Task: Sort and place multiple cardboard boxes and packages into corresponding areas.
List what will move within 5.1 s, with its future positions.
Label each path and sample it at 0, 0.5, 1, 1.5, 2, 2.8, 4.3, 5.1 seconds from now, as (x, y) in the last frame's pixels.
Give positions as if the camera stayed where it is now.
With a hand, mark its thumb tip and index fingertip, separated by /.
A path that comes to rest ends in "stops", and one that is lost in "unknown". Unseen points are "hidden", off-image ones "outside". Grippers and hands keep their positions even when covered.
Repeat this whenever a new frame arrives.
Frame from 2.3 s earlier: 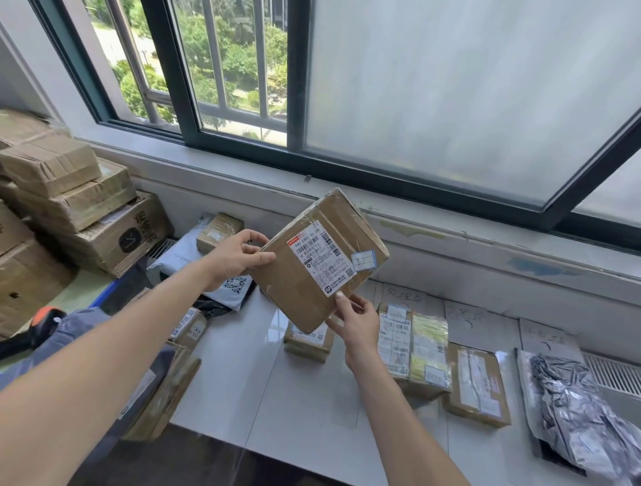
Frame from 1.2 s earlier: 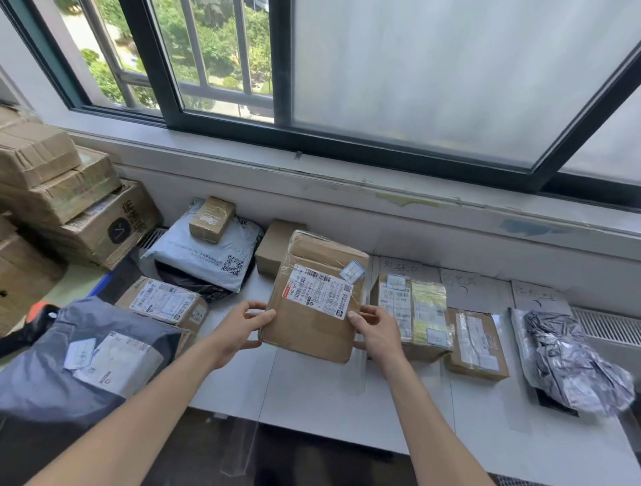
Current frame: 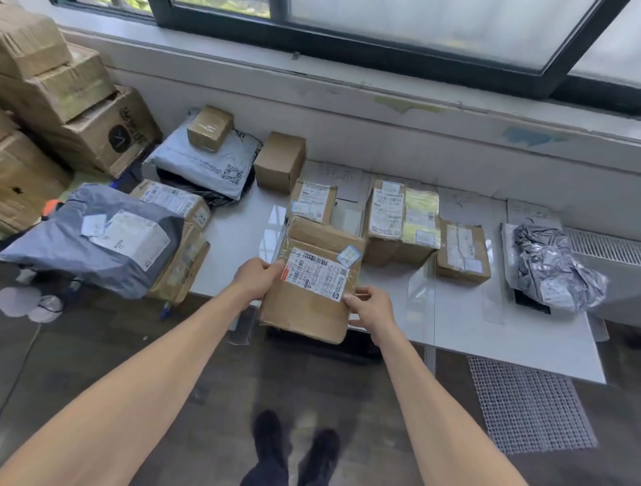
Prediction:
large flat cardboard box: (312, 283) (309, 282) (306, 263) stops
medium brown cardboard box: (279, 161) (279, 161) (279, 161) (279, 161) (282, 148) (280, 129) (312, 107) (308, 119)
left hand: (284, 258)/(275, 279) (280, 267)/(274, 263) (289, 230)/(278, 209) (268, 161)/(265, 143) (270, 157)/(268, 143) (255, 104)/(250, 95) (283, 95)/(285, 95) (282, 102)/(282, 111)
right hand: (346, 296)/(352, 293) (342, 292)/(348, 287) (327, 246)/(335, 228) (279, 179)/(286, 164) (276, 161)/(284, 153) (286, 127)/(284, 139) (304, 120)/(319, 118) (327, 131)/(338, 131)

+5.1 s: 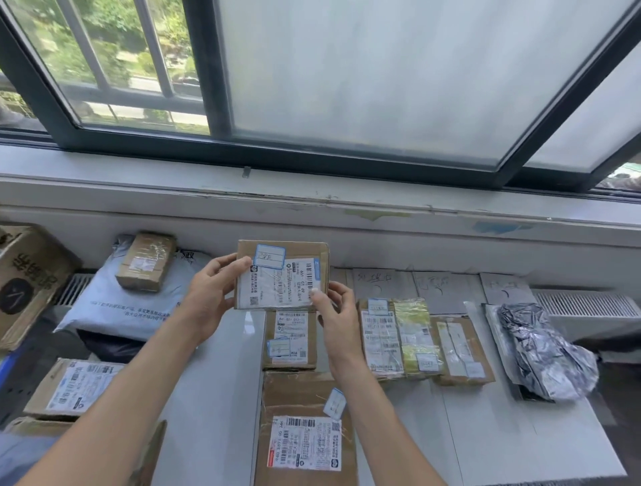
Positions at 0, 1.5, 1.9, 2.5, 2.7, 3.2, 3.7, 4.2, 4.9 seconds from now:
medium brown cardboard box: (282, 275) (493, 342) (475, 341) stops
left hand: (248, 263)/(246, 258) (480, 330)/(469, 323) (455, 335)/(457, 329) (457, 310)/(441, 291) (440, 304)/(421, 282) (345, 283)/(325, 260) (193, 301)/(173, 285) (142, 287)/(122, 274) (113, 262)/(125, 257)
right hand: (311, 292)/(322, 283) (531, 350)/(526, 337) (507, 348)/(501, 338) (500, 322)/(508, 304) (478, 306)/(481, 284) (375, 285)/(382, 256) (222, 304)/(228, 270) (153, 299)/(158, 274) (148, 257)/(162, 265)

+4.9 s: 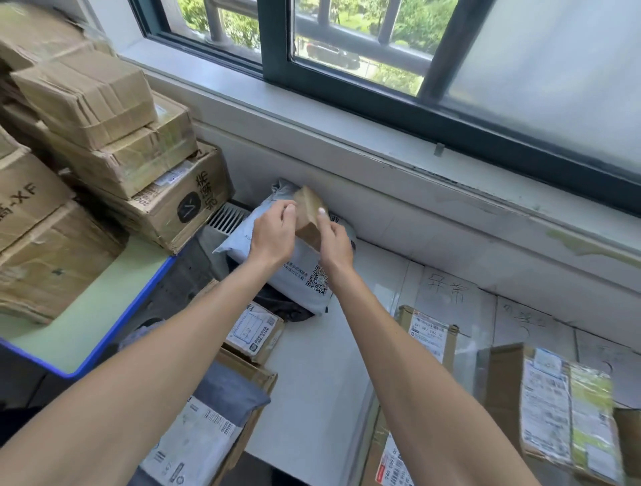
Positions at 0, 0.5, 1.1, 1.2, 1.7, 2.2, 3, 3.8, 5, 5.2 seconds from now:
small taped cardboard box: (309, 215) (345, 239) (469, 265) (497, 275) (618, 334) outside outside outside outside outside
left hand: (289, 207)/(295, 205) (337, 226)/(319, 213) (466, 278)/(443, 258) (504, 308)/(476, 275) (624, 360)/(616, 349) outside outside outside outside/(619, 405) (562, 378)/(542, 341)
right hand: (319, 212)/(319, 224) (384, 251)/(341, 262) (525, 301)/(507, 290) (570, 302)/(549, 291) outside outside outside outside outside (603, 405)/(600, 370)

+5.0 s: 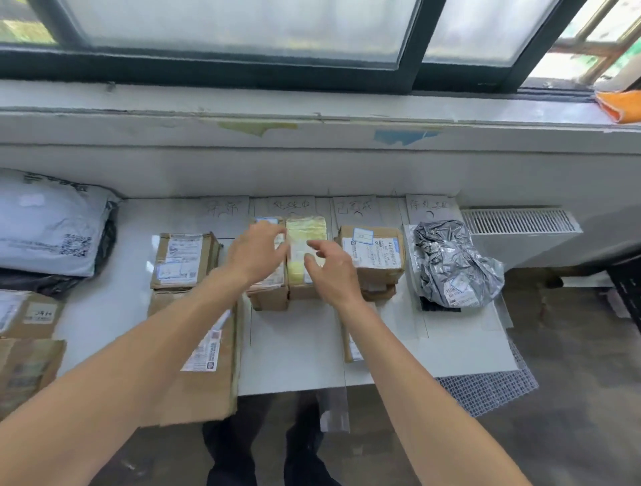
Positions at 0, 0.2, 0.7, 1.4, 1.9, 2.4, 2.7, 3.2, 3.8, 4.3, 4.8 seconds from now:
light gray China Post mailer: (50, 222) (50, 222) (50, 222) (63, 227) (71, 228) (64, 205) (108, 206) (141, 197) (171, 205) (276, 210) (324, 205)
left hand: (288, 239)/(284, 228) (217, 225)/(210, 207) outside outside outside outside outside/(15, 210) (56, 192)/(62, 185) (106, 197)/(106, 188) (234, 197)/(234, 189) (290, 189)/(286, 187)
right hand: (307, 256)/(308, 242) (245, 230)/(251, 209) (65, 229)/(68, 204) (38, 254)/(67, 239) (61, 239)/(75, 240) (81, 223)/(97, 223) (90, 200)/(116, 196) (138, 190)/(151, 178) (178, 198)/(190, 187) (304, 208)/(315, 200) (360, 198)/(370, 192)

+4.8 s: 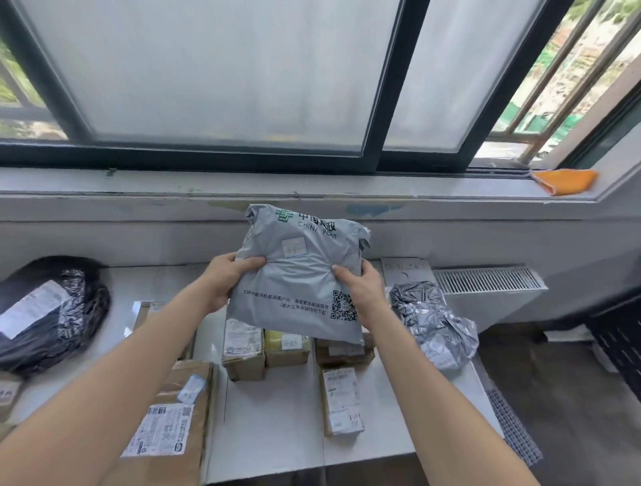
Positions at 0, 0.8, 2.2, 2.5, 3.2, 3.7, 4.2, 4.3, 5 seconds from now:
light gray China Post mailer: (301, 274) (159, 337) (157, 426) (155, 427) (144, 444) stops
round black plastic parcel: (48, 313) (48, 313) (48, 313) (48, 313) (48, 313) (48, 313) (48, 313) (48, 313) (35, 302)
left hand: (267, 262)/(264, 259) (97, 329)/(104, 335) (88, 430)/(87, 416) (86, 421)/(87, 410) (60, 346)/(47, 325) (31, 333)/(28, 311) outside outside outside
right hand: (331, 268)/(341, 262) (198, 325)/(201, 326) (187, 408)/(194, 424) (189, 404)/(201, 418) (132, 343)/(158, 317) (84, 330)/(107, 303) (49, 323)/(69, 304) (54, 323)/(74, 304) (64, 299)/(89, 298)

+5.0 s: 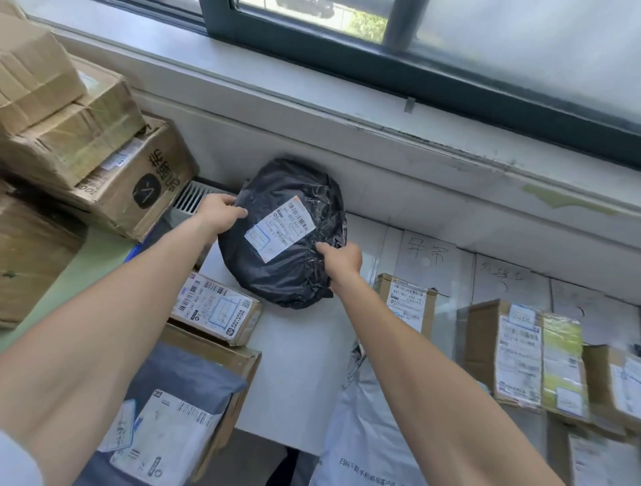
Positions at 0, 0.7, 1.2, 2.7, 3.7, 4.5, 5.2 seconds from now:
round black plastic parcel: (283, 233) (428, 268) (474, 342) (428, 418) stops
small cardboard box with large white label: (213, 308) (213, 308) (213, 308) (213, 308) (213, 308) (218, 300) (297, 238)
left hand: (247, 213)/(247, 207) (393, 255)/(384, 249) (436, 330)/(420, 318) (387, 320)/(348, 280) (208, 281)/(184, 251) (207, 261)/(190, 258) (280, 178)/(287, 144)
right hand: (318, 244)/(332, 246) (483, 268)/(487, 265) (528, 310)/(533, 305) (461, 355)/(471, 321) (249, 305)/(258, 266) (231, 320)/(255, 301) (295, 272)/(305, 271)

